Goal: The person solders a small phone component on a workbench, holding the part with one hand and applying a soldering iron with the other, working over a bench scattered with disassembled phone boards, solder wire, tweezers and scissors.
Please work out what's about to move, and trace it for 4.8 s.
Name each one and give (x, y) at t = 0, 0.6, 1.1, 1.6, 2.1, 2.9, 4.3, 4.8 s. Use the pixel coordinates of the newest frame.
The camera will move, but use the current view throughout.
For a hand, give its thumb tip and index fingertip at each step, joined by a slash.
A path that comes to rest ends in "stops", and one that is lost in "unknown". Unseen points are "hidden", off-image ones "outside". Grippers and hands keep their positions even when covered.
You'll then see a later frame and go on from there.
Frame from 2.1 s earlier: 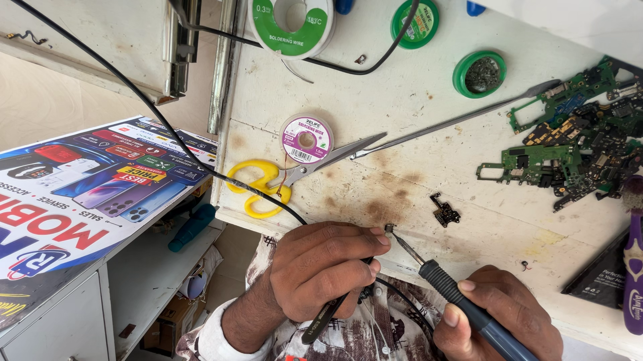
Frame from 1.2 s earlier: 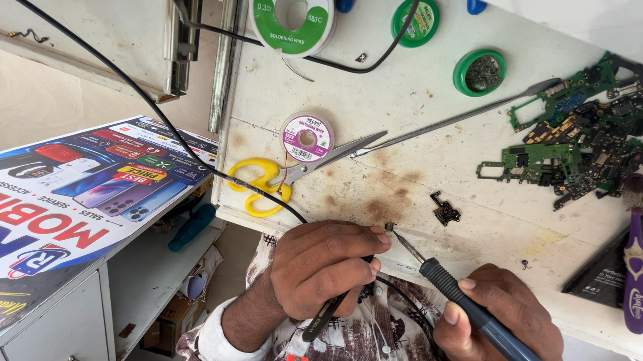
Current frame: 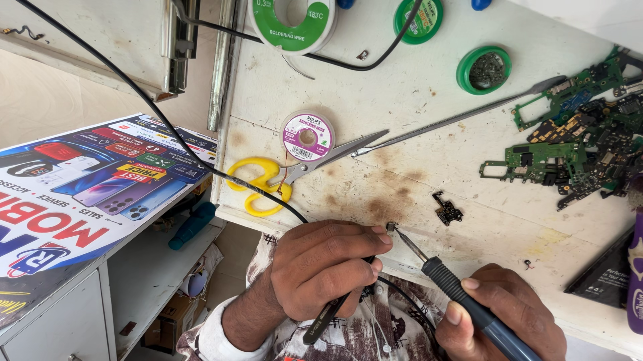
blue-handled soldering iron: (450, 284) (450, 283) (450, 283) (454, 282) (450, 291) (454, 287) (471, 287) (473, 287)
left hand: (380, 265)/(368, 261) (382, 265)/(369, 262) (382, 265)/(369, 261) (381, 265)/(370, 260) (379, 267)/(368, 259) (382, 281)/(370, 259) (386, 290)/(372, 261) (387, 286)/(373, 260)
right hand: (452, 294)/(478, 278) (451, 295)/(476, 278) (453, 296)/(478, 279) (456, 293)/(483, 277) (452, 301)/(477, 283) (457, 298)/(484, 279) (466, 294)/(486, 270) (471, 295)/(489, 271)

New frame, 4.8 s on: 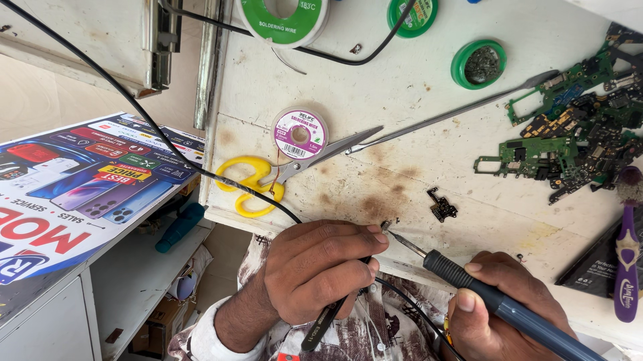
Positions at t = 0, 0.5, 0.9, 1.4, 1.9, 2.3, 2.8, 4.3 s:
blue-handled soldering iron: (464, 281) (463, 280) (464, 280) (459, 284) (461, 286) (462, 285) (456, 285) (445, 284)
right hand: (463, 289)/(479, 265) (464, 287)/(482, 267) (463, 288)/(482, 269) (454, 294)/(473, 270) (457, 299)/(476, 272) (457, 296)/(477, 273) (455, 291)/(475, 273) (443, 289)/(464, 271)

